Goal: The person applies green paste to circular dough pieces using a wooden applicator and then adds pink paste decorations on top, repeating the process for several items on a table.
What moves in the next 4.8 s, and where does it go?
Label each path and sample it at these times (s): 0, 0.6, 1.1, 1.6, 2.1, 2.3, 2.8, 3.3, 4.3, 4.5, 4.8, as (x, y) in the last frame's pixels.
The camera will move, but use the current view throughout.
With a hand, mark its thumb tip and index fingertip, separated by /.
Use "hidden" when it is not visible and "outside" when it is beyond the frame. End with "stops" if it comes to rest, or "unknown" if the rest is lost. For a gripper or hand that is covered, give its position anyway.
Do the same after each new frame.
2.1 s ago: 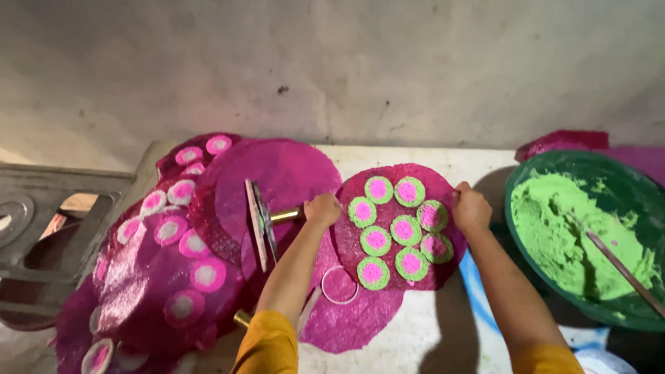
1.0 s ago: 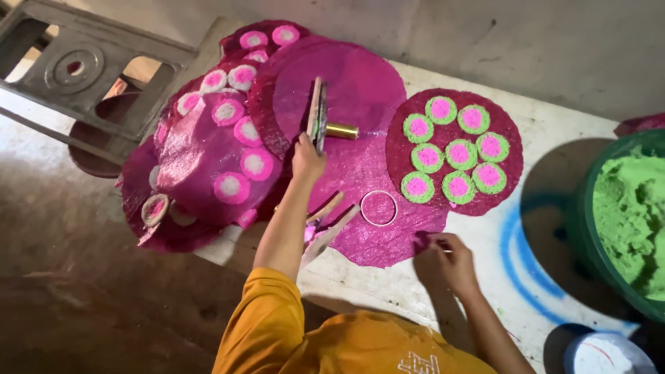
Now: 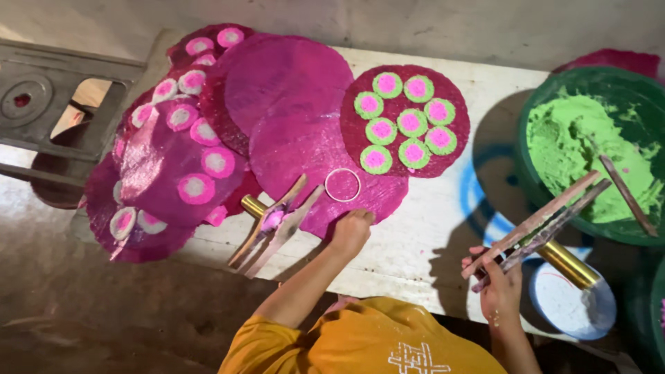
dark red round mat with green and pink dough rounds: (405, 121) (405, 121) (405, 131) (399, 127) (387, 102) stops
wooden press with brass barrel for green paste: (535, 231) (580, 256) (592, 299) (550, 279) (539, 246) (536, 224) (456, 218) (412, 267) (429, 329) (337, 243) (466, 224)
bright pink round mat: (345, 182) (409, 251) (402, 237) stops
thin white ring: (343, 185) (343, 185) (343, 185) (343, 185) (343, 185) (359, 200) (379, 246) (378, 240) (378, 231) stops
long wooden spatula with green paste: (621, 187) (621, 187) (621, 187) (621, 187) (621, 187) (621, 187) (621, 187) (621, 187) (621, 187) (621, 187) (629, 167)
left hand: (367, 229)/(372, 222) (466, 262)/(472, 247) (353, 102)/(352, 97) (358, 75)/(352, 76) (372, 114)/(372, 106) (363, 206)/(364, 193) (379, 260)/(376, 232) (427, 288)/(430, 265) (402, 326)/(413, 312) (352, 285)/(356, 278) (469, 251)/(472, 258)
right hand: (487, 260)/(494, 248) (527, 286)/(535, 271) (532, 305)/(553, 287) (498, 283)/(521, 270) (493, 267)/(496, 263) (489, 252)/(496, 243) (472, 253)/(453, 256) (459, 275)/(437, 301) outside/(592, 372) (634, 330)/(646, 310) outside

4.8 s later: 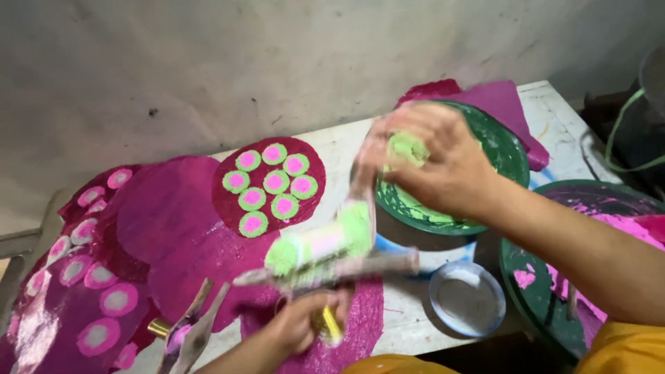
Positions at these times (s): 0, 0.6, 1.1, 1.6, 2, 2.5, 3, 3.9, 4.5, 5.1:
wooden press with brass barrel for green paste: (317, 273) (366, 169) (369, 159) (365, 159) (364, 161) (331, 175) (294, 242) (206, 243) (236, 257) (220, 284)
long wooden spatula with green paste: (456, 168) (457, 135) (422, 167) (430, 164) (431, 162) (439, 169) (367, 221) (288, 277) (298, 246) (284, 260)
left hand: (331, 298)/(342, 303) (384, 173)/(383, 171) (385, 164)/(383, 162) (383, 163)/(381, 154) (380, 163)/(379, 154) (349, 175)/(345, 174) (312, 243)/(286, 207) (220, 237)/(195, 218) (230, 252)/(209, 222) (236, 281)/(229, 246)
right hand: (401, 179)/(400, 154) (468, 144)/(456, 136) (435, 181)/(418, 166) (430, 165)/(428, 167) (432, 170)/(423, 163) (446, 175)/(431, 162) (376, 226)/(355, 222) (297, 281)/(286, 261) (291, 253)/(291, 246) (284, 273)/(272, 263)

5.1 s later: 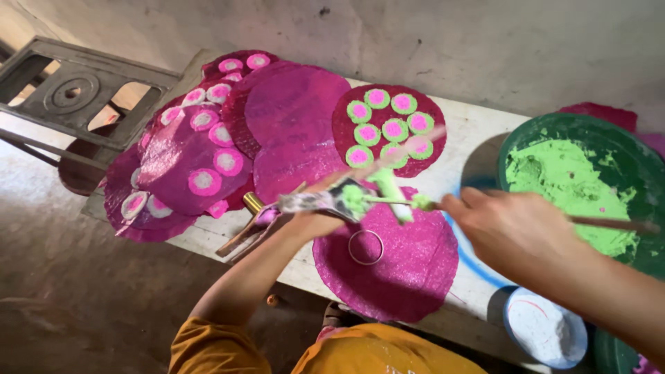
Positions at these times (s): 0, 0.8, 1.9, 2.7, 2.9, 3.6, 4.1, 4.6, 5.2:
wooden press with brass barrel for green paste: (348, 198) (351, 164) (422, 243) (395, 237) (418, 214) (406, 236) (380, 247) (355, 244) (357, 238)
long wooden spatula with green paste: (457, 208) (402, 221) (587, 224) stops
left hand: (367, 203)/(368, 169) (360, 171)/(354, 135) (420, 272)/(432, 254) (384, 256)/(395, 233) (374, 234)/(363, 203) (337, 237)/(344, 228) (306, 223)/(314, 212) (280, 221)/(296, 219) (286, 205)/(304, 209)
right hand: (458, 220)/(444, 205) (405, 228)/(398, 202) (534, 215)/(543, 151) (444, 281)/(414, 245) (443, 275)/(427, 239) (442, 269)/(415, 264) (416, 240)/(418, 269) (382, 244)/(408, 274) (381, 243)/(395, 261)

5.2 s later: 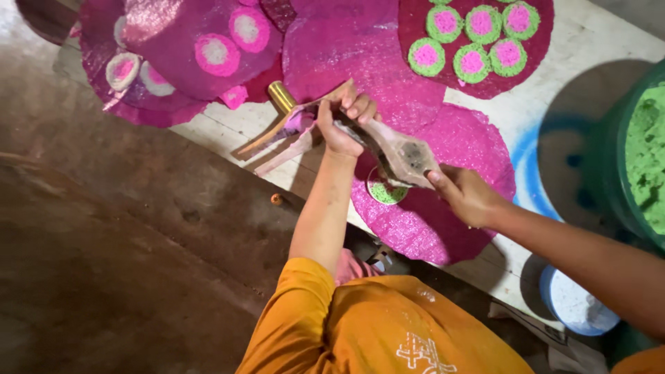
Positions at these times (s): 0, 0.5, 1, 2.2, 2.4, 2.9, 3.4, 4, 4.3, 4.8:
wooden press with brass barrel for green paste: (403, 159) (455, 184) (543, 220) (614, 288) (605, 279) (531, 216) (457, 162) (460, 158) (443, 163) (552, 184)
thin white ring: (387, 185) (387, 185) (394, 184) (414, 152) (422, 156) (432, 177) stops
left hand: (323, 99)/(344, 108) (383, 150)/(384, 129) (398, 204)/(387, 141) (440, 180)/(441, 168) (413, 178)/(414, 170) (440, 175)/(435, 140) (395, 86)/(409, 107) (403, 95)/(410, 109) (392, 95)/(400, 111) (418, 193)/(433, 139)
right hand: (433, 172)/(438, 193) (495, 195)/(479, 220) (575, 270)/(503, 248) (626, 338)/(574, 282) (617, 327)/(560, 275) (553, 258)/(501, 260) (487, 174)/(479, 197) (484, 174)/(483, 188) (471, 177)/(464, 187) (580, 218)/(541, 236)

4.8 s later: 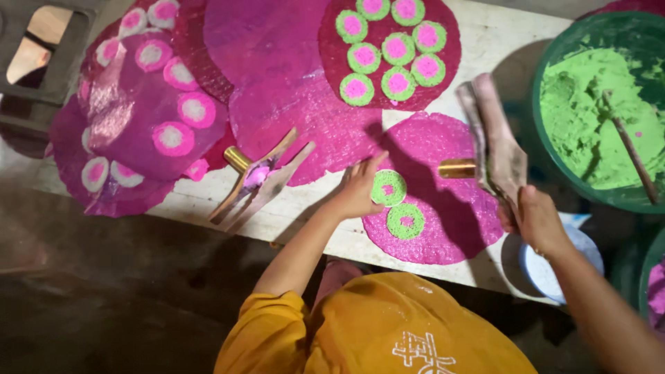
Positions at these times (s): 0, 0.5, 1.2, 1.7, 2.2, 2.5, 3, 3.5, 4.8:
wooden press with brass barrel for green paste: (497, 164) (533, 192) (438, 309) (373, 229) (372, 189) (315, 193) (312, 193) (312, 196) (317, 190)
thin white ring: (388, 188) (403, 151) stops
long wooden spatula with green paste: (631, 151) (631, 151) (631, 151) (631, 151) (645, 113) (607, 118) (551, 123) (607, 91) (563, 105)
left hand: (384, 206)/(381, 155) (401, 178)/(399, 114) (418, 321)/(463, 292) (337, 254)/(361, 230) (388, 209)/(388, 207) (340, 206)/(342, 201) (336, 202)/(340, 194) stops
right hand: (528, 189)/(506, 214) (554, 224)/(511, 241) (500, 363)/(504, 314) (528, 346)/(523, 318) (615, 119)/(651, 87) (615, 146)/(616, 125) (565, 140)/(558, 123) (620, 108)/(618, 93) (570, 124)/(566, 110)

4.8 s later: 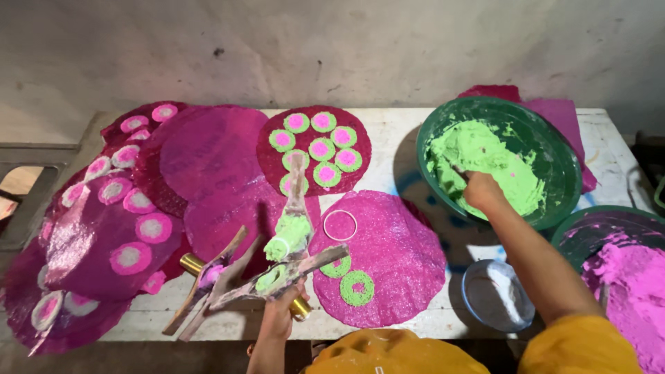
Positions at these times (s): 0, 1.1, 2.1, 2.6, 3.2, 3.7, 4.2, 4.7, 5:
wooden press with brass barrel for green paste: (276, 278) (346, 238) (301, 217) (302, 209) (319, 219) (324, 234) (333, 236) (308, 209) (321, 211)
long wooden spatula with green paste: (464, 175) (410, 240) (405, 224) (363, 255) (400, 234) (401, 238) (395, 247) (367, 257) (369, 241)
left hand: (299, 286)/(302, 278) (324, 220)/(339, 214) (316, 215)/(308, 206) (314, 211)/(296, 184) (325, 218)/(299, 185) (336, 241)/(327, 225) (343, 236)/(336, 213) (324, 211)/(306, 190) (329, 212)/(311, 183)
right hand: (470, 187)/(464, 178) (394, 251)/(378, 237) (418, 236)/(401, 218) (376, 259)/(364, 236) (395, 237)/(388, 230) (402, 249)/(386, 235) (383, 249)/(377, 238) (374, 261)/(364, 238) (372, 247)/(367, 229)

